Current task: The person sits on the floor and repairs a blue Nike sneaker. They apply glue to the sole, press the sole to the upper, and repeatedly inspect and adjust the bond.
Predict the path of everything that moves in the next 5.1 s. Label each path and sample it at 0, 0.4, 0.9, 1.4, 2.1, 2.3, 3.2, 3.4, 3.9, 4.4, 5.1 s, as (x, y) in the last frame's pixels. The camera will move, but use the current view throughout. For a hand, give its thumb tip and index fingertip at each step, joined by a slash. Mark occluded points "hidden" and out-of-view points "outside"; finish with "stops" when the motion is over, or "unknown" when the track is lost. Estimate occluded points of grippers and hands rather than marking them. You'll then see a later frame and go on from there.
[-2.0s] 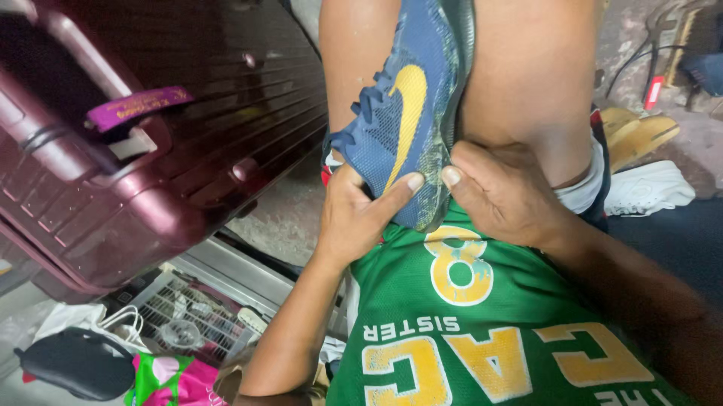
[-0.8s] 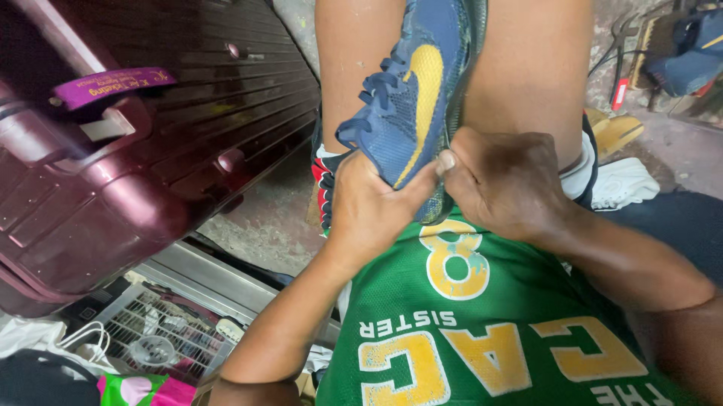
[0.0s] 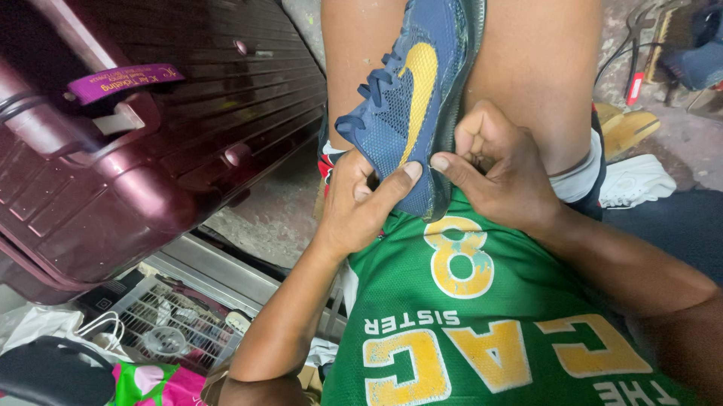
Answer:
blue Nike sneaker with yellow swoosh: (429, 77) (423, 75) (425, 76) (424, 65) (411, 78) (429, 90) (438, 111) (444, 110) (445, 129) (440, 138) (431, 135)
left hand: (414, 168)/(423, 162) (420, 145)/(418, 132) (397, 158)/(414, 145) (413, 172)/(411, 148) (400, 155)/(400, 119) (408, 167)/(414, 131) (484, 123)/outside (477, 134)/outside (482, 148)/(484, 60) (459, 94)/(448, 64) (455, 111)/(443, 30)
right hand: (436, 159)/(465, 153) (434, 171)/(456, 155) (432, 173)/(459, 155) (440, 184)/(461, 148) (431, 178)/(446, 159) (445, 124)/(471, 110) (503, 114)/(487, 101) (494, 93)/(494, 75) (496, 57)/(493, 72) (481, 52)/(483, 63) (471, 71)/(473, 63)

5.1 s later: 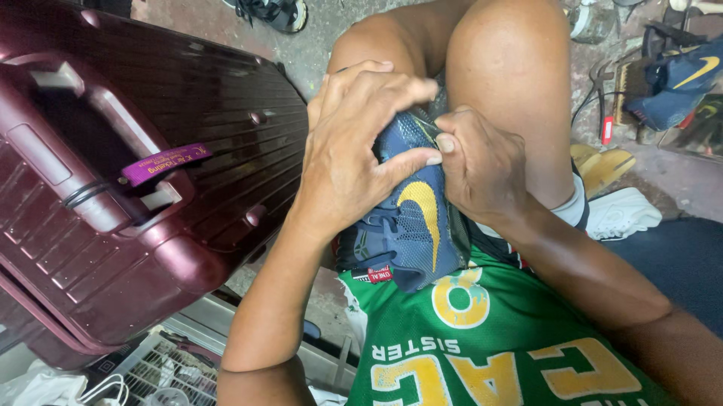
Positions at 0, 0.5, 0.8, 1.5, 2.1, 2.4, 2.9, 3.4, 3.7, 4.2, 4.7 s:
blue Nike sneaker with yellow swoosh: (412, 186) (405, 190) (402, 189) (391, 184) (391, 178) (402, 183) (405, 196) (407, 207) (381, 210) (404, 185) (382, 187)
left hand: (430, 167)/(416, 107) (411, 179)/(419, 117) (411, 178)/(414, 116) (414, 177)/(340, 47) (428, 201)/(314, 66) (443, 215)/(329, 61) (430, 223)/(329, 62) (400, 225)/(306, 58) (346, 195)/(281, 61) (401, 196)/(299, 91) (374, 214)/(306, 103)
right hand: (442, 132)/(443, 125) (443, 134)/(434, 141) (426, 137)/(439, 139) (409, 139)/(427, 142) (425, 119)/(440, 149) (432, 139)/(453, 155) (438, 174)/(452, 173) (436, 176)/(437, 180) (432, 218)/(414, 182) (431, 181)/(432, 158) (408, 190)/(408, 178)

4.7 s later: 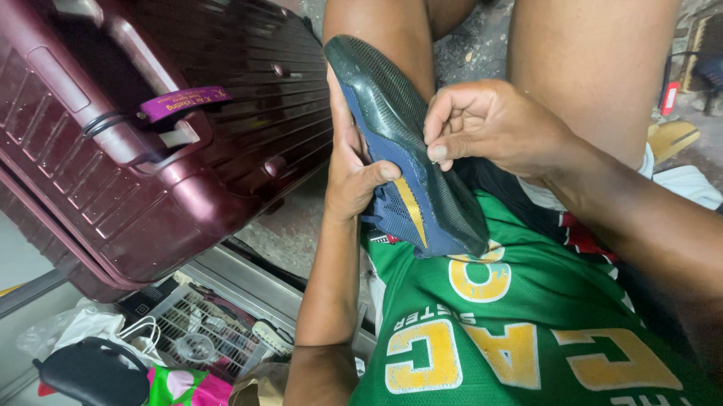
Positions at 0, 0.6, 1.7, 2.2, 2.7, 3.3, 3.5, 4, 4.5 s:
left hand: (398, 170)/(333, 63) (408, 175)/(334, 69) (420, 164)/(332, 78) (426, 145)/(332, 75) (413, 158)/(340, 76) (404, 178)/(352, 76) (401, 174)/(349, 75) (414, 182)/(347, 76) (418, 178)/(350, 72)
right hand: (434, 150)/(434, 139) (419, 187)/(426, 150) (431, 126)/(434, 122) (422, 134)/(428, 125) (429, 152)/(424, 134) (428, 171)/(430, 142) (425, 176)/(429, 143) (422, 178)/(425, 143) (422, 153)/(431, 139)

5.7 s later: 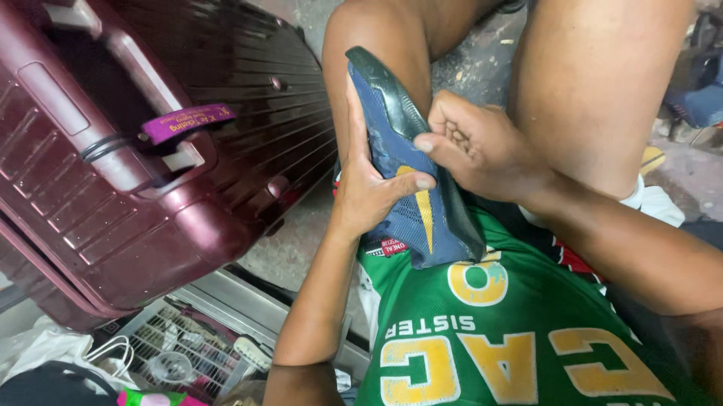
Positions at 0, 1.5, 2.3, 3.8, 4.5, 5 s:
blue Nike sneaker with yellow swoosh: (409, 158) (451, 164) (445, 202) (500, 137) (484, 137) (487, 139)
left hand: (438, 179)/(349, 78) (442, 176)/(366, 80) (415, 93)/(416, 116) (550, 26)/(556, 19) (525, 47)/(535, 32) (535, 64)/(537, 44)
right hand: (418, 141)/(447, 139) (502, 73)/(443, 66) (478, 92)/(440, 90) (540, 141)/(565, 43) (525, 131)/(526, 67) (544, 104)/(538, 66)

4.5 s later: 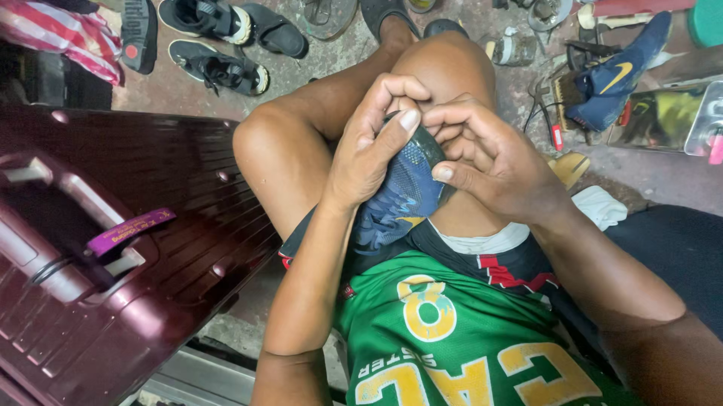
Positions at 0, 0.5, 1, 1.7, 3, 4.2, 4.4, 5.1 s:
blue Nike sneaker with yellow swoosh: (404, 186) (409, 186) (409, 185) (410, 189) (398, 189) (395, 189) (398, 188) (419, 189)
left hand: (415, 115)/(424, 99) (428, 124)/(429, 106) (430, 124)/(426, 107) (426, 123)/(422, 127) (410, 127)/(408, 133) (406, 126)/(402, 138) (400, 119)/(403, 128) (437, 173)/(435, 123)
right hand: (437, 175)/(424, 126) (444, 152)/(434, 123) (446, 165)/(448, 124) (452, 153)/(436, 122) (430, 177)/(418, 129) (430, 193)/(416, 138) (424, 185)/(416, 131) (454, 165)/(455, 142)

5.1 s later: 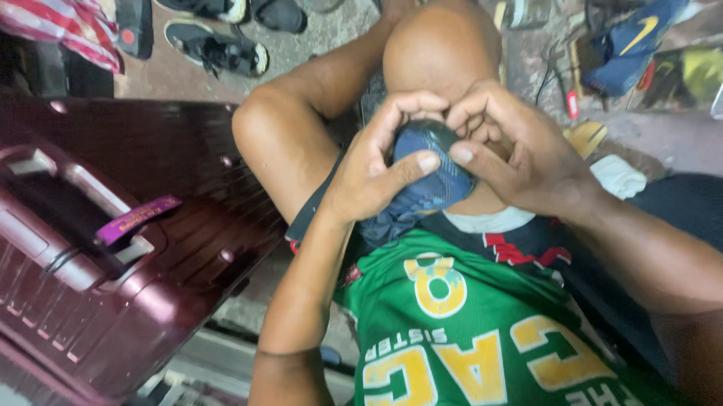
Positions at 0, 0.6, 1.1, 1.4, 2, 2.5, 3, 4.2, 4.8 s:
blue Nike sneaker with yellow swoosh: (420, 183) (422, 165) (410, 167) (412, 164) (403, 152) (400, 151) (414, 159) (415, 156) (405, 148)
left hand: (438, 167)/(436, 114) (487, 198)/(486, 116) (471, 209)/(461, 121) (473, 207)/(465, 123) (442, 156)/(447, 135) (443, 174)/(443, 138) (444, 137)/(444, 117) (437, 127)/(442, 107) (443, 157)/(455, 120)
right hand: (457, 157)/(457, 132) (498, 209)/(493, 145) (474, 206)/(480, 148) (484, 164)/(471, 144) (476, 171)/(470, 142) (492, 200)/(469, 154) (497, 199)/(472, 125) (539, 184)/(482, 125) (483, 154)/(475, 136)

